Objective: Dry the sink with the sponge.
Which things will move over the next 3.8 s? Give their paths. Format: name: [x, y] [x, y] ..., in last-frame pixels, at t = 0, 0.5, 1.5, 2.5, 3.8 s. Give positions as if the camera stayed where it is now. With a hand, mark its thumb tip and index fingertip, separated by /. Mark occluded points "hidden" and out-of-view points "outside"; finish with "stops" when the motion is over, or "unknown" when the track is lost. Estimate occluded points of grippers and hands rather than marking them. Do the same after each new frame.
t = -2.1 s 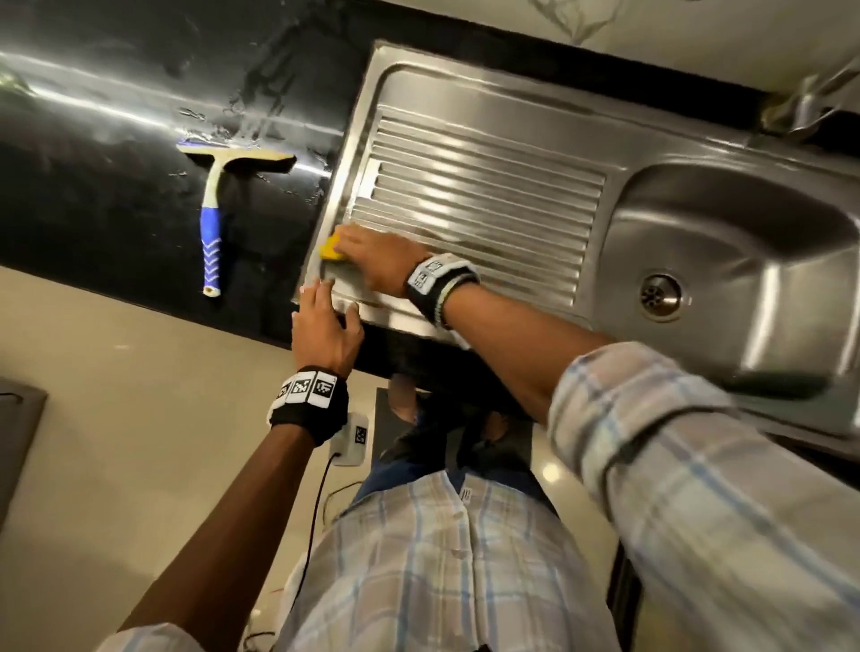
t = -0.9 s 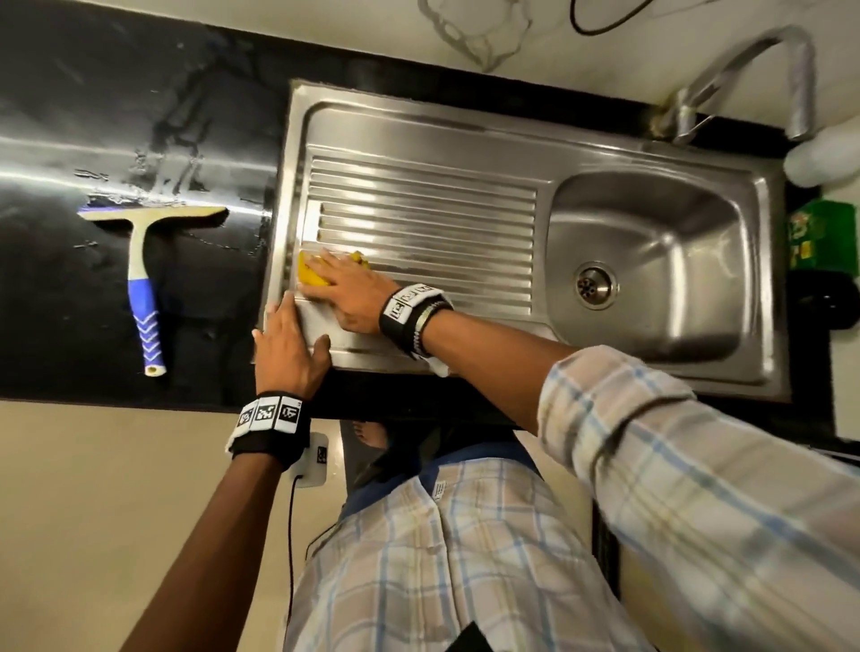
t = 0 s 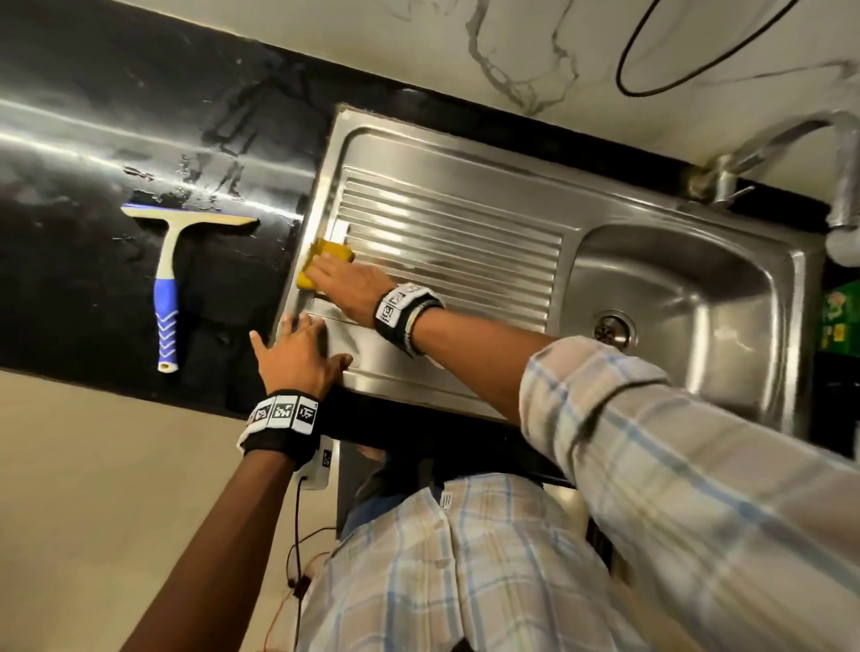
yellow sponge cloth: [324, 261] [556, 331] [575, 308] [586, 288] [559, 307]
left hand: [348, 355]/[323, 328] [379, 354]/[339, 296] [366, 337]/[366, 253] [378, 362]/[367, 255] [426, 347]/[432, 273]
right hand: [335, 285]/[319, 282] [589, 355]/[551, 338] [587, 308]/[566, 305] [587, 281]/[579, 276] [561, 341]/[545, 302]

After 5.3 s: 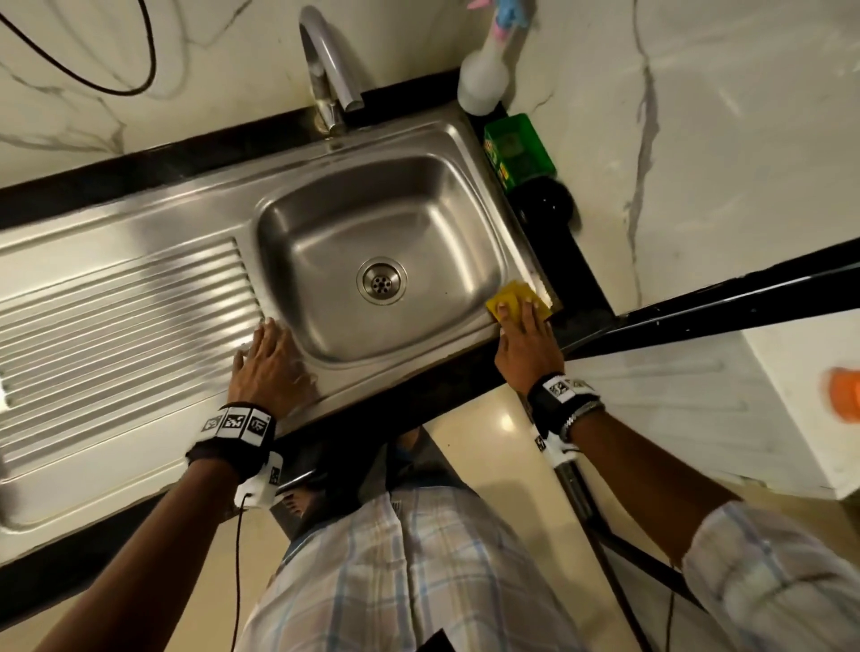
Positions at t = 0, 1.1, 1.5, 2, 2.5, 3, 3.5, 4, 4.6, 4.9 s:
yellow sponge cloth: [517, 301] [458, 133] [358, 162] [414, 137] [377, 186] [284, 209] [383, 174] [423, 209] [295, 256] [280, 213]
left hand: [312, 379]/[282, 327] [288, 327]/[262, 246] [281, 295]/[263, 251] [268, 286]/[254, 197] [267, 286]/[254, 194] [264, 286]/[251, 194] [264, 288]/[250, 196] [265, 288]/[250, 197] [261, 288]/[250, 197] [261, 327]/[242, 231]
right hand: [504, 341]/[505, 304] [453, 161]/[451, 136] [379, 161]/[374, 148] [386, 174]/[416, 141] [388, 179]/[381, 186] [272, 220]/[274, 224] [369, 175]/[379, 180] [418, 205]/[423, 206] [304, 238]/[297, 241] [269, 217]/[269, 220]

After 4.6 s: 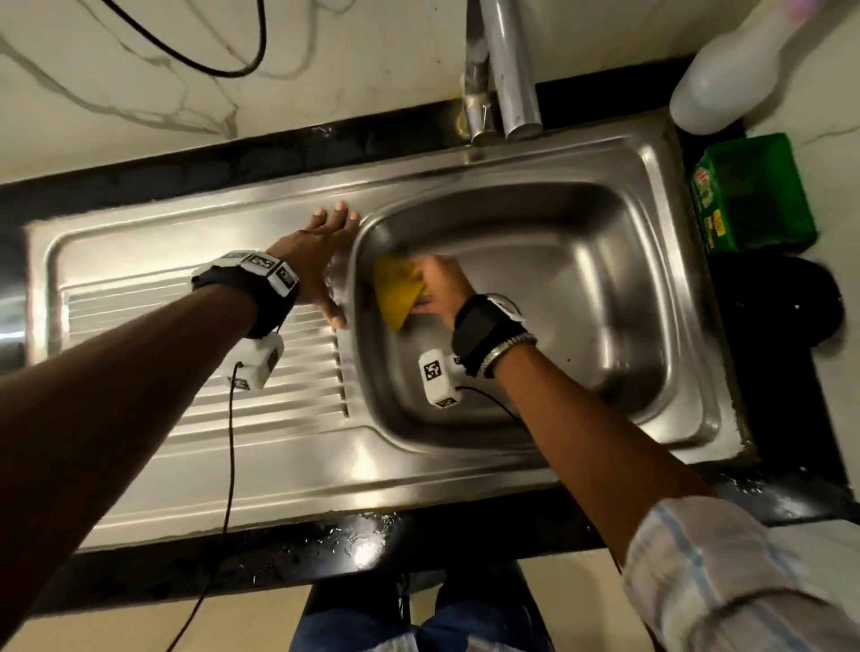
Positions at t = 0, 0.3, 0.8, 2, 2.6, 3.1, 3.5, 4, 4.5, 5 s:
yellow sponge cloth: [395, 288] [388, 237] [402, 360] [422, 400] [421, 439] [467, 417] [574, 403] [564, 238] [596, 382] [565, 250]
left hand: [344, 330]/[358, 211] [333, 380]/[339, 253] [336, 380]/[342, 252] [327, 384]/[344, 252] [368, 475]/[353, 376] [361, 478]/[353, 381] [361, 472]/[350, 381] [367, 420]/[343, 328] [376, 428]/[353, 320] [366, 439]/[357, 323]
right hand: [411, 267]/[401, 269] [375, 240]/[374, 242] [398, 359]/[403, 360] [425, 405]/[436, 412] [433, 457]/[424, 423] [476, 416]/[495, 421] [576, 429]/[589, 425] [568, 252]/[568, 248] [609, 378]/[620, 381] [571, 274]/[567, 261]

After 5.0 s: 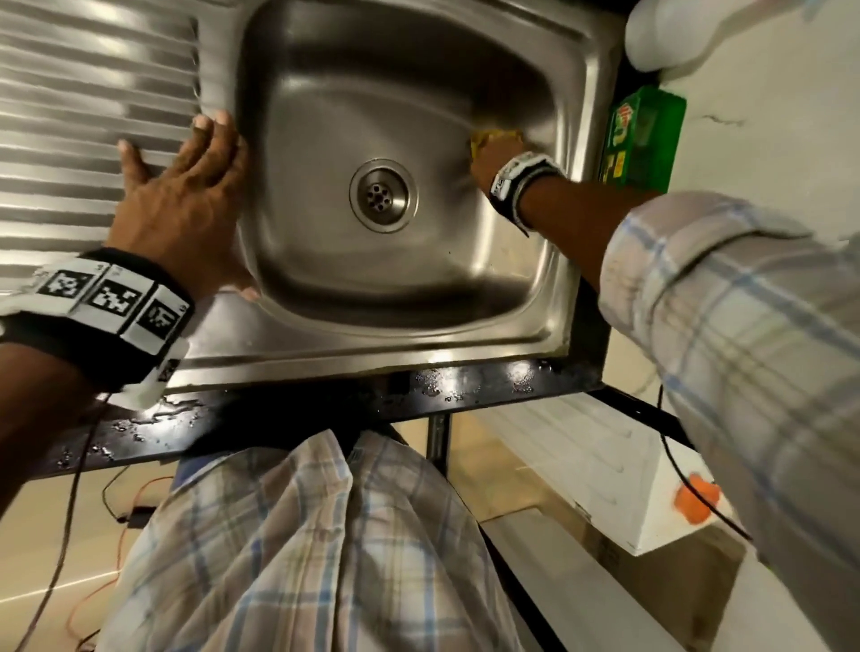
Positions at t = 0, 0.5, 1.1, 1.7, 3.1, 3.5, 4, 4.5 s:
yellow sponge cloth: [486, 140] [453, 259] [451, 187] [371, 91] [362, 171] [443, 140] [367, 237] hidden
left hand: [244, 309]/[238, 153] [245, 294]/[237, 148] [222, 276]/[239, 65] [224, 267]/[240, 66] [226, 275]/[245, 67] [223, 274]/[244, 71] [216, 275]/[240, 72] [219, 270]/[237, 68]
right hand: [485, 169]/[482, 152] [454, 256]/[464, 239] [449, 191]/[448, 193] [363, 118]/[365, 103] [383, 192]/[354, 177] [432, 157]/[433, 145] [369, 239]/[376, 235] [303, 263]/[281, 248]

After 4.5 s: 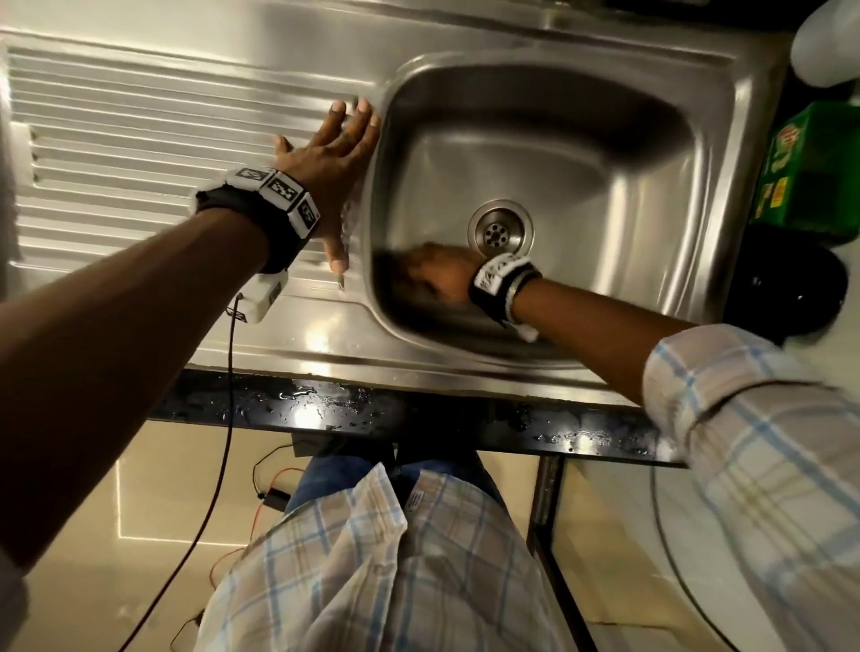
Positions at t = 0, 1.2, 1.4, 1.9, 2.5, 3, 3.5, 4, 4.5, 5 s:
yellow sponge cloth: hidden [552, 225] [570, 228] hidden hidden [491, 237] [498, 235] [505, 233] [498, 232] [508, 264]
left hand: [342, 281]/[380, 128] [341, 284]/[384, 128] [340, 283]/[385, 126] [342, 282]/[386, 127] [341, 281]/[385, 124] [343, 284]/[385, 124] [345, 284]/[390, 125] [343, 285]/[388, 124] [345, 283]/[387, 123] [347, 273]/[391, 144]
right hand: [416, 288]/[401, 274] [537, 208]/[547, 212] [573, 248]/[583, 225] [500, 243]/[496, 258] [518, 290]/[535, 277] [496, 219]/[498, 230] [456, 277]/[447, 284] [509, 223]/[506, 226] [510, 238]/[509, 235] [517, 253]/[503, 256]

